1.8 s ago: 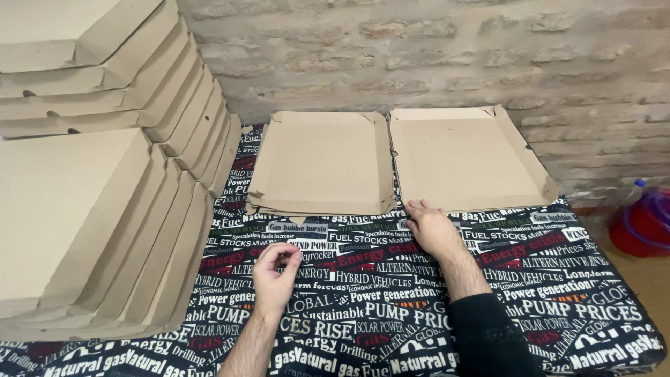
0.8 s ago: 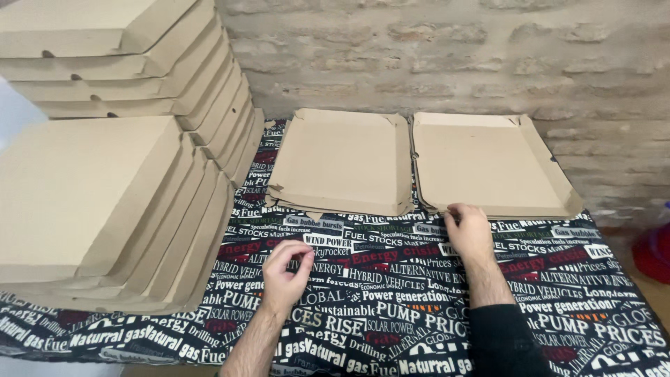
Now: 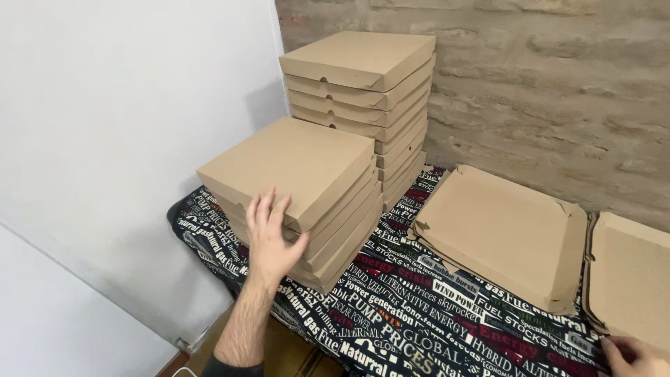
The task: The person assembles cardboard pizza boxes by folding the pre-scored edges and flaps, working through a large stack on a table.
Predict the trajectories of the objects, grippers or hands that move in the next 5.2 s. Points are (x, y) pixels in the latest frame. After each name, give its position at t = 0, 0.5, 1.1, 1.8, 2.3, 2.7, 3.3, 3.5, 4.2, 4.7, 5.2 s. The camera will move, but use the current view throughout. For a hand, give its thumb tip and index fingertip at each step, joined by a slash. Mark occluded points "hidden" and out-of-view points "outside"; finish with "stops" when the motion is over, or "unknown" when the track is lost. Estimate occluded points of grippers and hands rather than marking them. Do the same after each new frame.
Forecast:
brown cardboard pizza box lid with thumb notches: (288, 165) (273, 161) (477, 244) (472, 269) (486, 257) outside outside outside outside stops
brown cardboard pizza box base tray: hidden hidden hidden hidden (461, 325) (474, 278) (469, 275) (465, 274) (528, 269) (528, 269) (523, 268)
left hand: (306, 231)/(283, 192) (243, 192)/(257, 179) (502, 338)/(506, 330) (404, 265)/(388, 246) (402, 271)/(388, 232) (412, 273)/(403, 236) (478, 368)/(475, 337) (472, 357)/(487, 361) (464, 333)/(468, 314) (468, 331)/(466, 323) (469, 353)/(461, 300)
right hand: (601, 335)/(602, 337) (598, 331)/(600, 335) (606, 332)/(616, 327) (535, 325)/(539, 342) (583, 322)/(573, 307) outside (660, 372)/(635, 342) (622, 339)/(627, 314) (518, 321)/(496, 306) (496, 328)/(480, 311) (501, 323)/(496, 325)

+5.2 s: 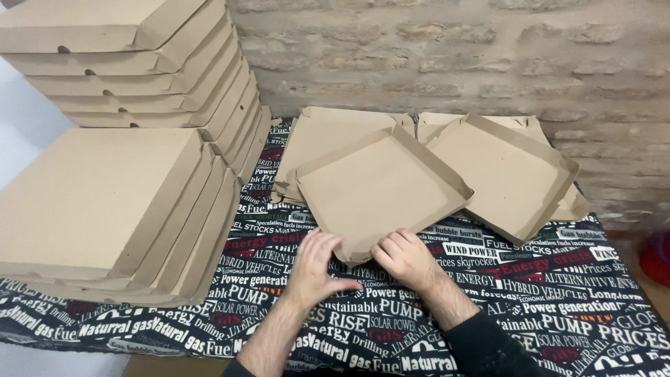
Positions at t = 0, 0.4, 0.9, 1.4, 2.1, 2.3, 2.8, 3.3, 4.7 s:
brown cardboard pizza box base tray: (381, 191) (380, 189) (380, 190) (381, 190) (366, 192) (360, 199) (363, 191) (365, 190) (351, 225)
left hand: (361, 284)/(343, 241) (288, 213)/(282, 183) (290, 210)/(284, 196) (292, 206)/(280, 190) (327, 250)/(326, 245) (297, 245)/(295, 243) (320, 244)/(313, 220) (364, 270)/(360, 263) (261, 222)/(236, 211)
right hand: (378, 246)/(375, 249) (375, 247)/(376, 247) (376, 247)/(378, 248) (378, 245)/(377, 246) (425, 215)/(446, 196) (440, 221)/(473, 184) (398, 238)/(386, 237) (374, 256)/(365, 248) (421, 218)/(440, 195)

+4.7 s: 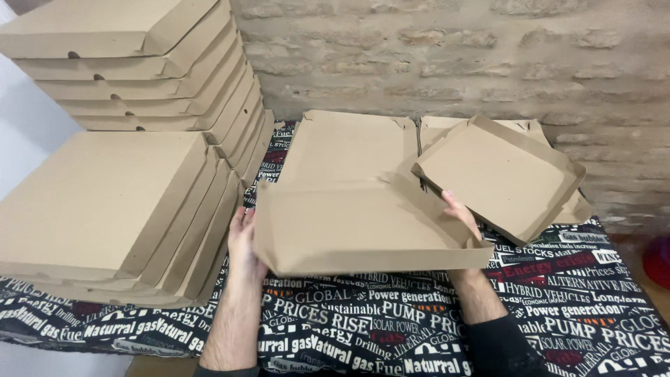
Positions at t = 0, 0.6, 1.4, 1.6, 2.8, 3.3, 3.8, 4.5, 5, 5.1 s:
brown cardboard pizza box lid with thumb notches: (498, 176) (498, 176) (498, 176) (498, 176) (498, 176) (503, 172) (415, 188) (419, 186) (393, 179) (399, 183)
brown cardboard pizza box base tray: (356, 225) (379, 193) (347, 199) (362, 176) (325, 153) (332, 144) stops
left hand: (266, 223)/(241, 212) (365, 271)/(361, 251) (330, 263)/(334, 264) (325, 241)/(283, 214) (310, 221)/(300, 196) (306, 220)/(294, 203) (348, 244)/(343, 215) (366, 258)/(354, 250) (334, 231)/(332, 227) (330, 228)/(325, 220)
right hand: (424, 219)/(444, 196) (386, 242)/(369, 242) (403, 235)/(392, 229) (411, 191)/(398, 175) (349, 210)/(349, 192) (478, 198)/(474, 192) (409, 230)/(414, 224) (405, 232)/(421, 237) (500, 213)/(505, 193) (448, 233)/(471, 193)

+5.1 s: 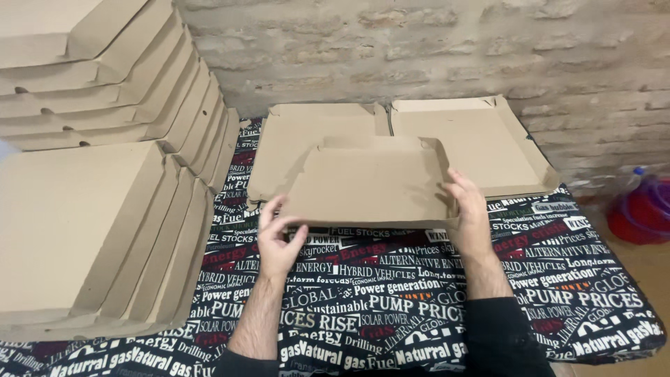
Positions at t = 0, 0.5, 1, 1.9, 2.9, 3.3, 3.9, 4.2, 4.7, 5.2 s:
brown cardboard pizza box lid with thumb notches: (371, 183) (393, 181) (365, 178) (393, 180) (380, 182) (393, 184) (382, 183) (374, 180) (372, 193) (393, 185)
left hand: (308, 228)/(303, 221) (360, 250)/(356, 236) (323, 230)/(322, 226) (353, 246)/(348, 229) (308, 236)/(306, 236) (342, 246)/(327, 212) (347, 250)/(345, 233) (320, 236)/(325, 232) (322, 247)/(325, 248) (314, 238)/(312, 227)
right hand: (427, 219)/(446, 178) (376, 231)/(362, 225) (399, 234)/(417, 195) (373, 234)/(353, 233) (440, 200)/(455, 183) (376, 230)/(370, 229) (373, 236)/(377, 238) (422, 204)/(420, 206) (471, 188)/(453, 192) (465, 203)/(464, 191)

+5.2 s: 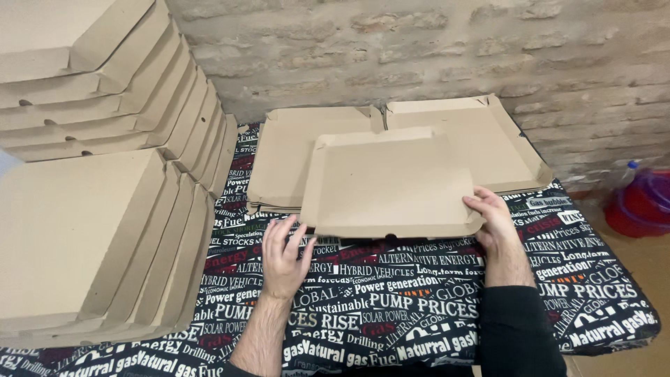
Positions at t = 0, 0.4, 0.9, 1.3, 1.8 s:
brown cardboard pizza box lid with thumb notches: (389, 185) (482, 151) (466, 146) stops
left hand: (312, 239)/(310, 228) (313, 238)/(309, 229) (316, 240)/(315, 236) (314, 242)/(315, 241) (314, 242)/(314, 243)
right hand: (461, 200)/(459, 189) (504, 193)/(521, 192) (464, 196)/(461, 198) (442, 199)/(447, 185) (429, 199)/(430, 192)

